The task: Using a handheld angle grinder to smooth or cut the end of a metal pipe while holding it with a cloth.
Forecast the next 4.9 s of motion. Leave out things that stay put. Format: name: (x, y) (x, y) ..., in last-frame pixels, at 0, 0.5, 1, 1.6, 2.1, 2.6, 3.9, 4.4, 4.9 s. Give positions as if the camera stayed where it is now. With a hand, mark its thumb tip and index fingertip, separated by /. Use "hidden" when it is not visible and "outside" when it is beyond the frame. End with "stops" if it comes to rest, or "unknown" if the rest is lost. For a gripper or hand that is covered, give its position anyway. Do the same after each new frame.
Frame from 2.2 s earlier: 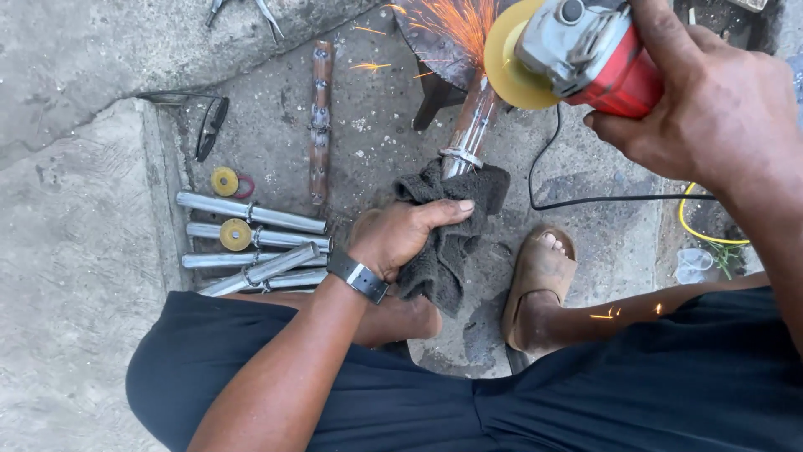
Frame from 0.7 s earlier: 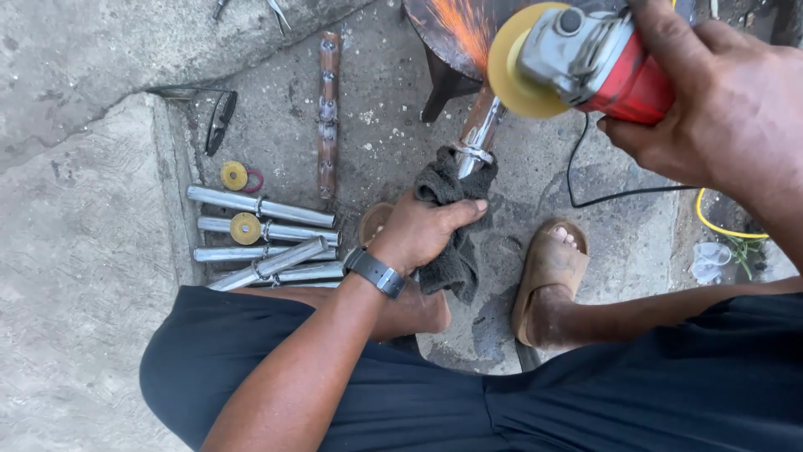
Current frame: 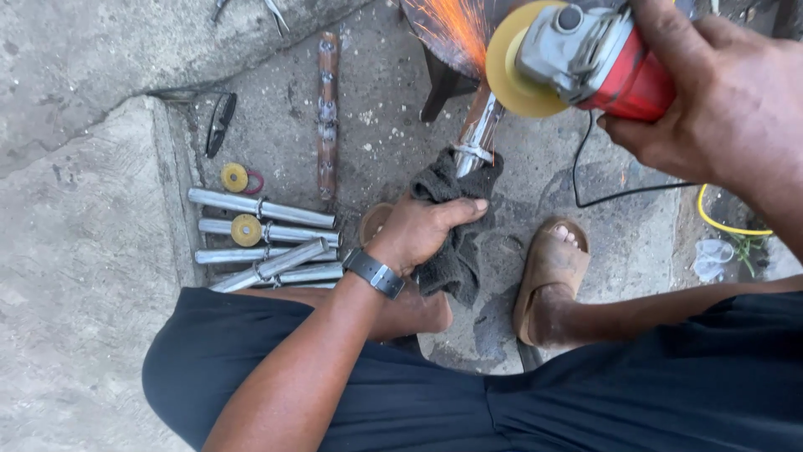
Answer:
red and gray angle grinder: (595, 60) (576, 90) (609, 36) (656, 80) (597, 116) (605, 93) (598, 89) (578, 126) outside
rusty metal pipe with collar: (479, 129) (474, 137) (480, 122) (493, 126) (489, 145) (493, 138) (493, 140) (487, 167) (488, 122)
dark gray cloth: (454, 236) (454, 235) (454, 233) (482, 245) (486, 241) (485, 237) (487, 240) (487, 240) (474, 238)
left hand: (481, 208)/(483, 196) (477, 208)/(480, 202) (474, 205)/(474, 204) (459, 239)/(500, 223) (500, 236)/(504, 220) (509, 218)/(500, 197) (511, 219)/(508, 203) (508, 220)/(506, 203) (492, 224)/(493, 218)
right hand: (609, 119)/outside (600, 135)/(614, 4) (622, 99)/outside (648, 144)/(727, 7) (604, 166)/(650, 47) (608, 148)/(656, 31) (600, 146)/(647, 31) (598, 166)/(628, 50) (661, 81)/outside

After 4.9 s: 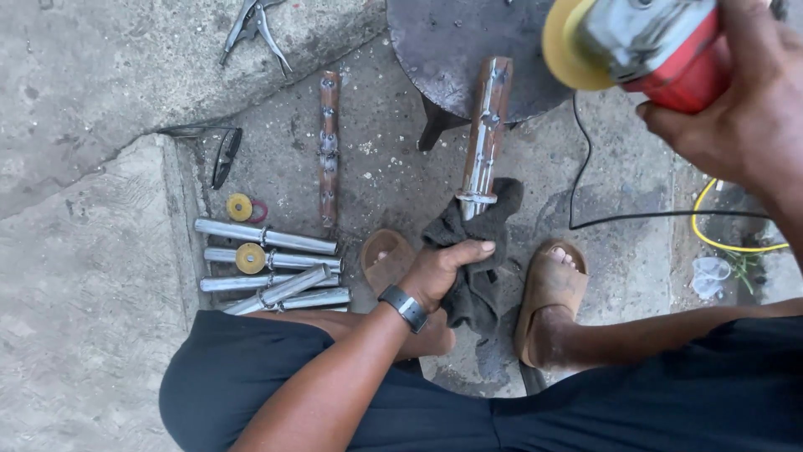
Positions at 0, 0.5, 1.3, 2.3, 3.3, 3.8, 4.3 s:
red and gray angle grinder: (659, 40) (608, 64) (629, 43) (585, 56) (579, 70) (575, 77) (567, 92)
rusty metal pipe with collar: (484, 151) (471, 153) (474, 157) stops
left hand: (491, 247)/(492, 241) (462, 235)/(463, 232) (459, 243)/(467, 241) (460, 246)/(470, 238) (452, 261)/(463, 243) (461, 247)/(469, 239) (470, 236)/(468, 234)
right hand: (644, 113)/outside (608, 122)/(637, 1) (622, 88)/(665, 11) (598, 96)/(621, 26) unknown

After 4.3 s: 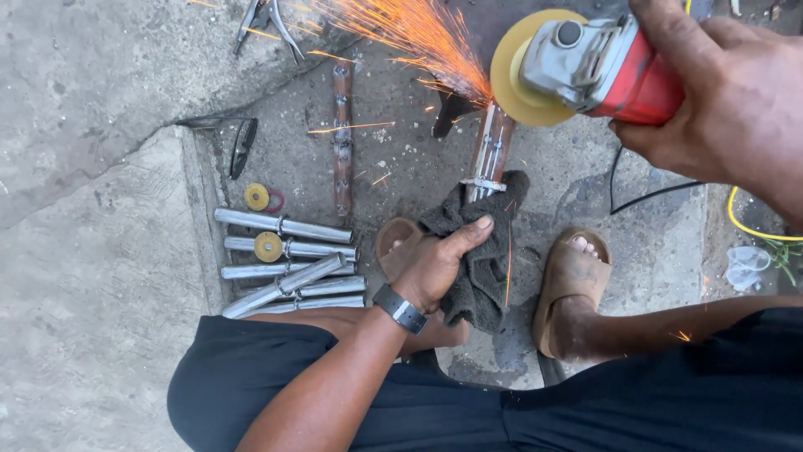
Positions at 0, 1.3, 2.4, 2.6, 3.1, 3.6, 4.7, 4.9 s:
red and gray angle grinder: (596, 69) (621, 42) (574, 98) (596, 56) (576, 90) (579, 82) (568, 106) (590, 69)
rusty metal pipe with collar: (492, 148) (497, 133) (488, 155) (491, 138) (489, 154) (490, 149) (481, 161) (490, 141)
left hand: (487, 226)/(485, 224) (491, 215)/(494, 220) (475, 217)/(483, 210) (472, 216)/(483, 210) (468, 216)/(479, 205) (467, 213)/(481, 206) (461, 220)/(473, 213) (469, 217)/(481, 209)
right hand: (623, 110)/outside (639, 82)/(663, 29) (607, 142)/(616, 13) (620, 121)/outside (603, 141)/(620, 11) (606, 129)/(617, 1) (600, 153)/(609, 23) (613, 129)/outside

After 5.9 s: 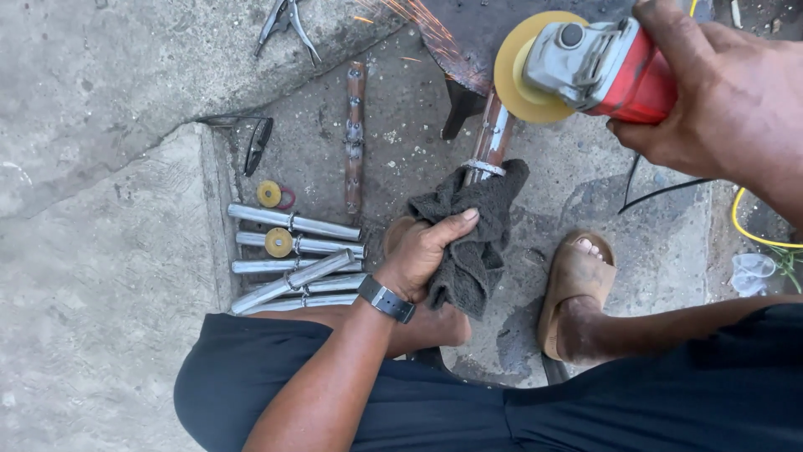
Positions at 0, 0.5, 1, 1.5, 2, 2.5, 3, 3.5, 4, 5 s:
red and gray angle grinder: (597, 69) (565, 114) (579, 89) (556, 110) (586, 56) (556, 88) (548, 115) (550, 115) outside (611, 188)
rusty metal pipe with collar: (493, 136) (486, 165) (489, 148) (479, 165) (484, 134) (474, 150) (469, 165) (472, 166) (502, 116) (515, 132)
dark gray cloth: (474, 239) (474, 239) (472, 238) (474, 233) (470, 231) (464, 227) (460, 230) (460, 232) (482, 228) (511, 236)
left hand: (474, 216)/(483, 209) (485, 224)/(482, 217) (484, 219)/(480, 211) (464, 227)/(467, 213) (452, 238)/(462, 213) (445, 240)/(447, 204) (445, 257)/(440, 210) (447, 226)/(452, 207) (501, 230)/(470, 266) (538, 243)/(533, 220)
right hand: (619, 123)/outside (601, 159)/(599, 43) (603, 150)/(614, 29) (595, 152)/(591, 39) (607, 123)/outside (589, 140)/(591, 20) (588, 155)/(585, 43) (593, 155)/(585, 42) (725, 28)/outside (609, 247)/(657, 151)

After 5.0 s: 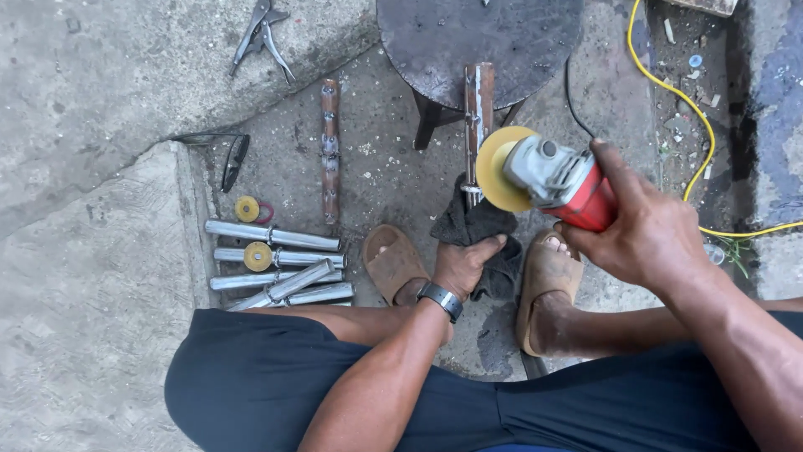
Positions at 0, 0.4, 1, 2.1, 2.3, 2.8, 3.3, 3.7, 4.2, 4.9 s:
red and gray angle grinder: (562, 180) (555, 146) (541, 178) (556, 125) (543, 190) (542, 171) (543, 148) (539, 186) (533, 164) (543, 148)
rusty metal pipe with collar: (477, 136) (476, 156) (482, 119) (477, 163) (481, 125) (477, 114) (481, 92) (476, 124) (475, 109) (469, 102)
left hand: (504, 237)/(498, 216) (504, 239)/(495, 218) (501, 232)/(483, 203) (502, 233)/(486, 200) (504, 237)/(495, 217) (501, 239)/(496, 217) (502, 234)/(493, 212) (499, 242)/(491, 221) (497, 244)/(491, 227) (489, 256)/(489, 245)
right hand: (565, 234)/(598, 145) (563, 201)/(599, 110) (552, 217)/(579, 132) (559, 184)/(591, 89) (555, 233)/(581, 142) (552, 211)/(580, 124) (554, 198)/(581, 108) (552, 223)/(572, 134) (547, 209)/(569, 123) (556, 197)/(579, 106)

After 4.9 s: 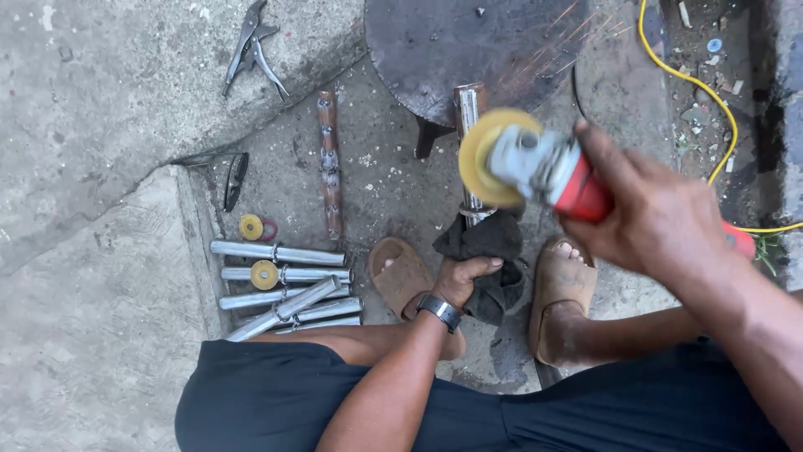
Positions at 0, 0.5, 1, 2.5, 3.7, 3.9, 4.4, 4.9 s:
red and gray angle grinder: (547, 171) (542, 179) (535, 196) (539, 195) (562, 81) (543, 94) (524, 110) (516, 129)
rusty metal pipe with collar: (470, 113) (466, 123) (467, 126) (477, 125) (441, 155) (441, 159) (439, 167) (435, 177)
dark gray cloth: (487, 254) (487, 258) (484, 262) (480, 261) (400, 246) (407, 250) stops
left hand: (498, 271)/(497, 259) (487, 277)/(491, 269) (486, 275)/(492, 260) (492, 265)/(490, 253) (413, 269)/(422, 258) (414, 267)/(422, 264) (415, 271)/(426, 264) (425, 265)/(425, 270)
right hand: (563, 220)/(584, 128) (565, 229)/(583, 137) (556, 235)/(567, 148) (561, 238)/(578, 142) (570, 145)/(605, 20) (558, 154)/(585, 33) (551, 161)/(558, 45) (548, 167)/(550, 63)

